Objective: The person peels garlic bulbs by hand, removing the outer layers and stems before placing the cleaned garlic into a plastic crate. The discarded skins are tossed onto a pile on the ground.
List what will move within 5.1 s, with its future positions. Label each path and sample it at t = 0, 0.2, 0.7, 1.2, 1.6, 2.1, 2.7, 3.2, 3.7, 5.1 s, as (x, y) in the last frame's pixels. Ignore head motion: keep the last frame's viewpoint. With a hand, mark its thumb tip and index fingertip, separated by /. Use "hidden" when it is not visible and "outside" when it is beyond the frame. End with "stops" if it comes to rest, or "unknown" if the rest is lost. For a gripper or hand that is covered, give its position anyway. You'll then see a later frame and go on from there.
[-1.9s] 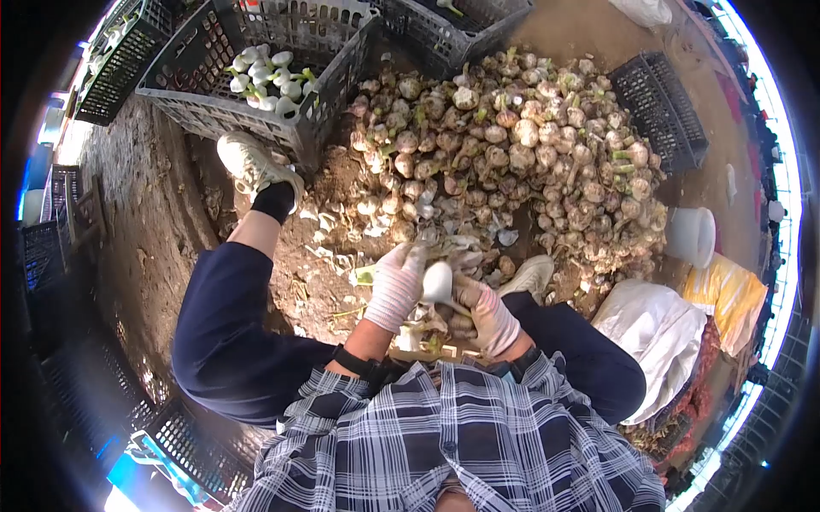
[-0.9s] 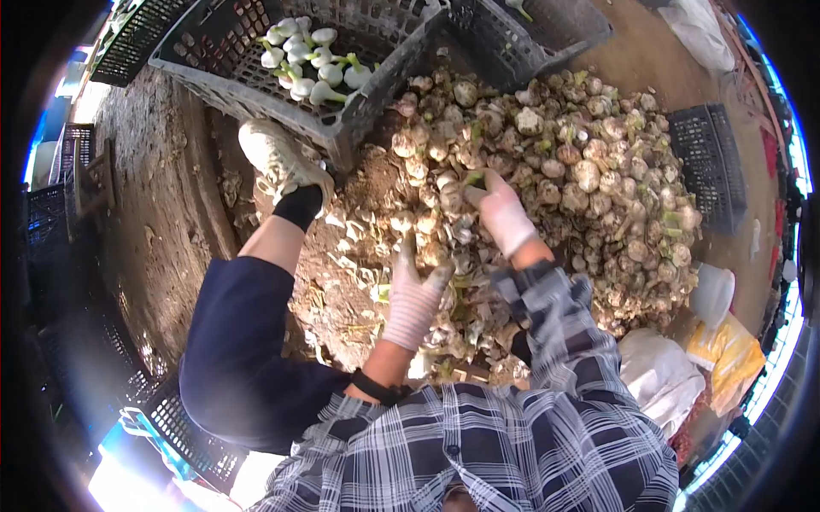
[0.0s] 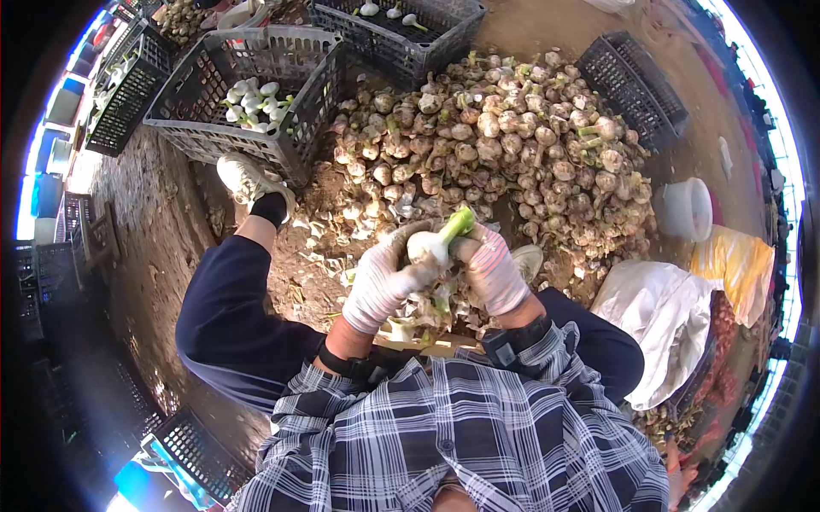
garlic bulb with thick green stem: (428, 248) (432, 244) (442, 259) (445, 253) (439, 257) (439, 250) (295, 66) (292, 96) stops
garlic bulb with slender stem: hidden hidden hidden hidden hidden hidden hidden (381, 218) (415, 242) (445, 246)
left hand: (434, 260)/(427, 230) (414, 243)/(429, 226) (449, 280)/(443, 229) (432, 263)/(433, 237) (407, 238)/(415, 240) (347, 212)/(357, 219) (363, 227)/(366, 229) (399, 233)/(376, 199) (420, 265)/(412, 213) (439, 260)/(437, 229)
right hand: (447, 249)/(437, 229) (457, 240)/(450, 228) (450, 251)/(469, 220) (448, 270)/(445, 231) (447, 272)/(438, 236) (450, 270)/(434, 243) (342, 158)/(349, 131) (392, 205)/(387, 198) (421, 244)/(420, 228) (452, 259)/(442, 230)

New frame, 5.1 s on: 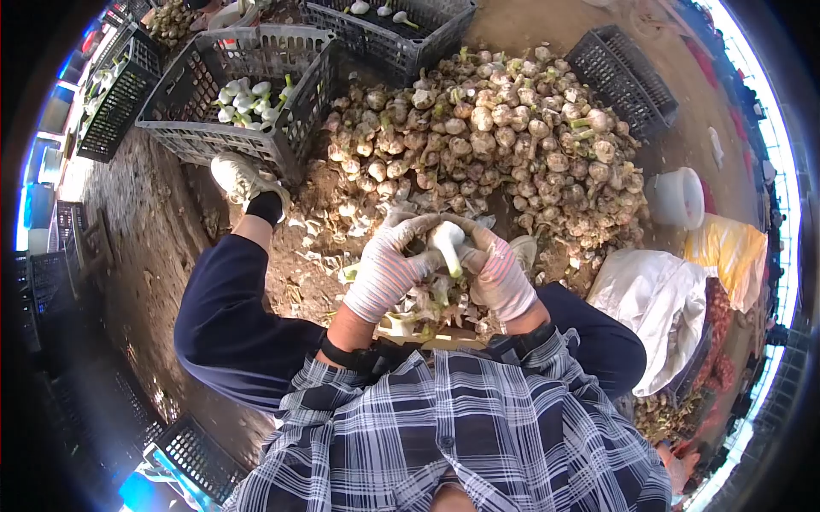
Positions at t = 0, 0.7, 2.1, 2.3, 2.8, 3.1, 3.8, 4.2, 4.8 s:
garlic bulb with slender stem: (447, 237) (432, 246) (429, 233) (424, 236) (428, 236) (433, 246) (432, 74) hidden hidden
garlic bulb with green stem: hidden hidden hidden hidden hidden hidden hidden (366, 224) (411, 220)
left hand: (442, 251)/(439, 221) (405, 232)/(412, 233) (384, 208)/(386, 214) (431, 233)/(412, 224) (425, 235)/(417, 225) (379, 213)/(385, 220) (341, 219)/(358, 233) (334, 213)/(336, 214) (419, 241)/(396, 198)
right hand: (455, 249)/(443, 221) (443, 256)/(428, 225) (432, 258)/(429, 217) (428, 260)/(422, 214) (430, 262)/(420, 218) (448, 266)/(428, 229) (461, 88)/(433, 80) (379, 231)/(370, 229) (434, 221)/(429, 211)

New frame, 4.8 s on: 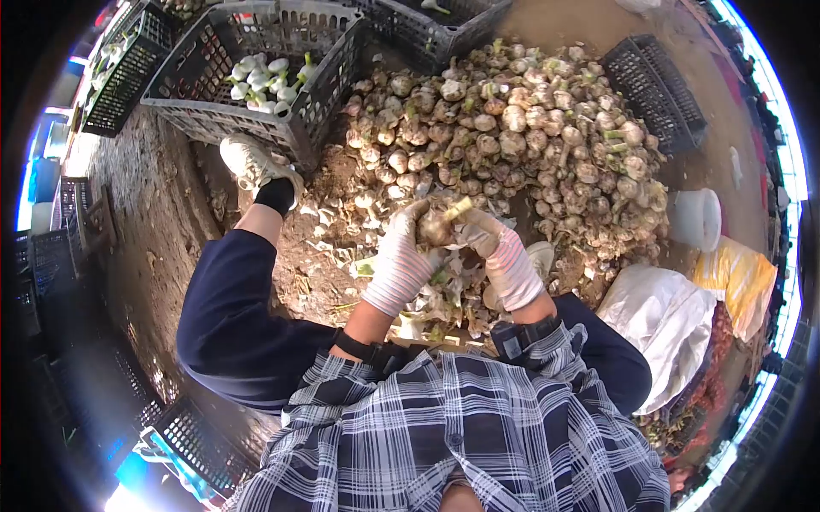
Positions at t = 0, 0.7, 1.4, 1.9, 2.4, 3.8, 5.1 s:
garlic bulb with green stem: (436, 227) (451, 248) (463, 256) (474, 260) (459, 253) hidden hidden
garlic bulb with stem: hidden hidden hidden hidden hidden (367, 194) (457, 238)
left hand: (441, 249)/(422, 201) (449, 266)/(462, 247) (476, 291)/(463, 225) (462, 271)/(459, 251) (428, 234)/(436, 230) (356, 217)/(339, 212) (452, 253)/(448, 208)
right hand: (462, 232)/(456, 219) (474, 253)/(467, 241) (469, 256)/(478, 225) (476, 278)/(478, 233) (468, 276)/(469, 231) (366, 200)/(361, 190) (475, 248)/(468, 237)

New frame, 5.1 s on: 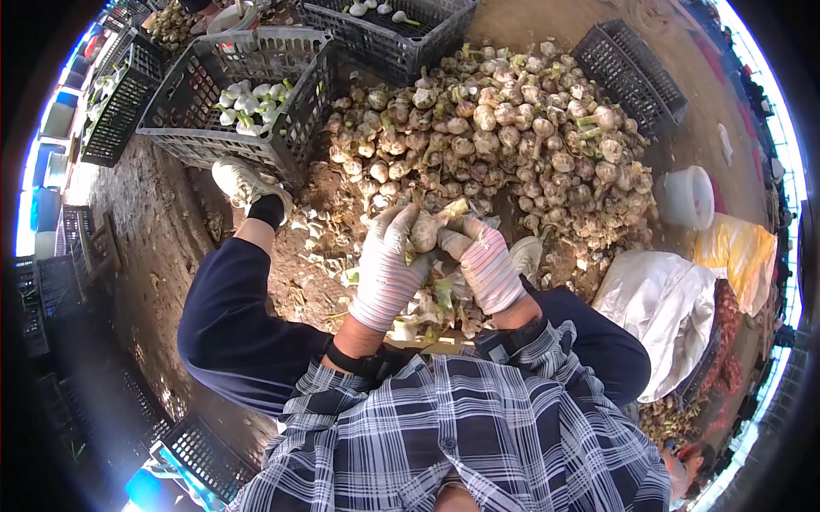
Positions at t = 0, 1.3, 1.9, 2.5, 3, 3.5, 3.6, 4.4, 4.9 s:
garlic bulb with stem: (424, 232) (436, 243) (439, 243) (438, 244) (437, 240) (437, 244) (436, 245) (440, 236) (424, 241)
left hand: (423, 248)/(411, 204) (441, 266)/(429, 223) (418, 249)/(416, 250) (413, 245)/(415, 247) (423, 250)/(416, 244) (420, 237)/(419, 239) (415, 235)/(416, 234) (422, 239)/(409, 219) (382, 220)/(393, 226)
right hand: (441, 240)/(436, 231) (457, 240)/(446, 213) (447, 257)/(439, 223) (451, 258)/(438, 226) (453, 250)/(440, 221) (451, 256)/(441, 218) (447, 256)/(439, 216) (443, 264)/(432, 241) (429, 261)/(417, 247)

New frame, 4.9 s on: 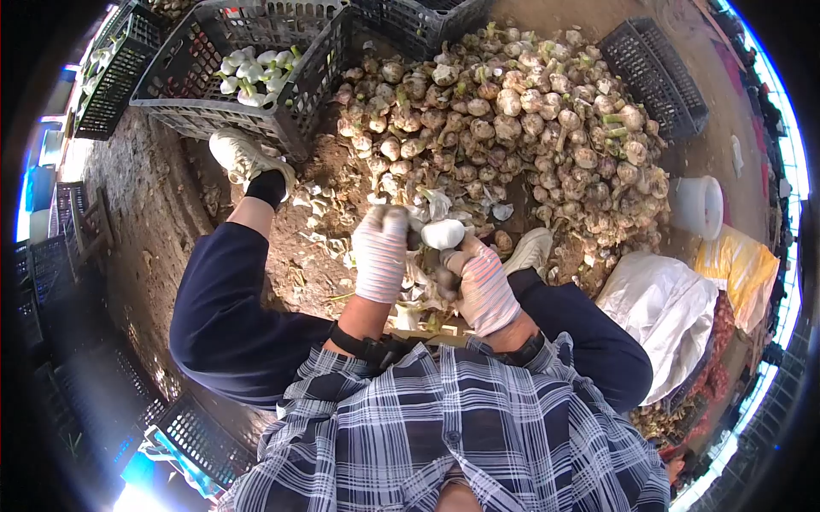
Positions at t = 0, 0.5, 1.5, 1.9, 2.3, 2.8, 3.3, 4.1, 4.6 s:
garlic bulb with long green stem: hidden hidden (490, 243) (449, 239) (460, 254) (454, 255) (455, 247) (479, 253) (474, 256)
left hand: (399, 208)/(409, 214) (398, 206)/(408, 215) (426, 217)/(422, 214) (465, 259)/(441, 208) (466, 271)/(465, 222) (478, 283)/(456, 230) (469, 268)/(454, 220) (461, 271)/(466, 233) (455, 263)/(453, 254)
right hand: (447, 257)/(434, 239) (460, 250)/(441, 235) (502, 246)/(497, 235) (496, 253)/(491, 219) (485, 264)/(465, 237) (479, 263)/(470, 250) (485, 257)/(480, 238) (486, 267)/(481, 228) (481, 275)/(475, 229)

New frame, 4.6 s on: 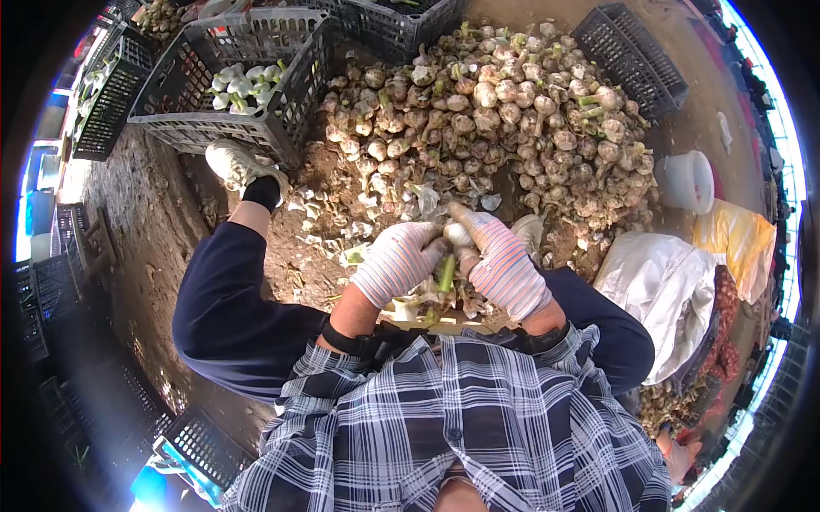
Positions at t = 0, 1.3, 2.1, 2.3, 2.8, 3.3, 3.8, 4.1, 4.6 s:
garlic bulb with long green stem: (457, 234) (427, 117) hidden hidden hidden hidden hidden hidden hidden
small garlic bulb with stem: hidden hidden (459, 188) (430, 201) (439, 220) (437, 222) (439, 220) (448, 227) (448, 221)
left hand: (440, 243)/(439, 236) (381, 196)/(391, 202) (409, 205)/(401, 196) (440, 218)/(422, 189) (443, 241)/(432, 193) (445, 241)/(439, 206) (454, 233)/(436, 197) (457, 245)/(443, 196) (434, 231)/(436, 217)
right hand: (466, 250)/(455, 206) (442, 141)/(415, 131) (453, 186)/(451, 185) (444, 204)/(438, 189) (450, 220)/(443, 209) (460, 220)/(454, 211) (464, 210)/(460, 205) (466, 225)/(468, 197) (458, 237)/(448, 196)

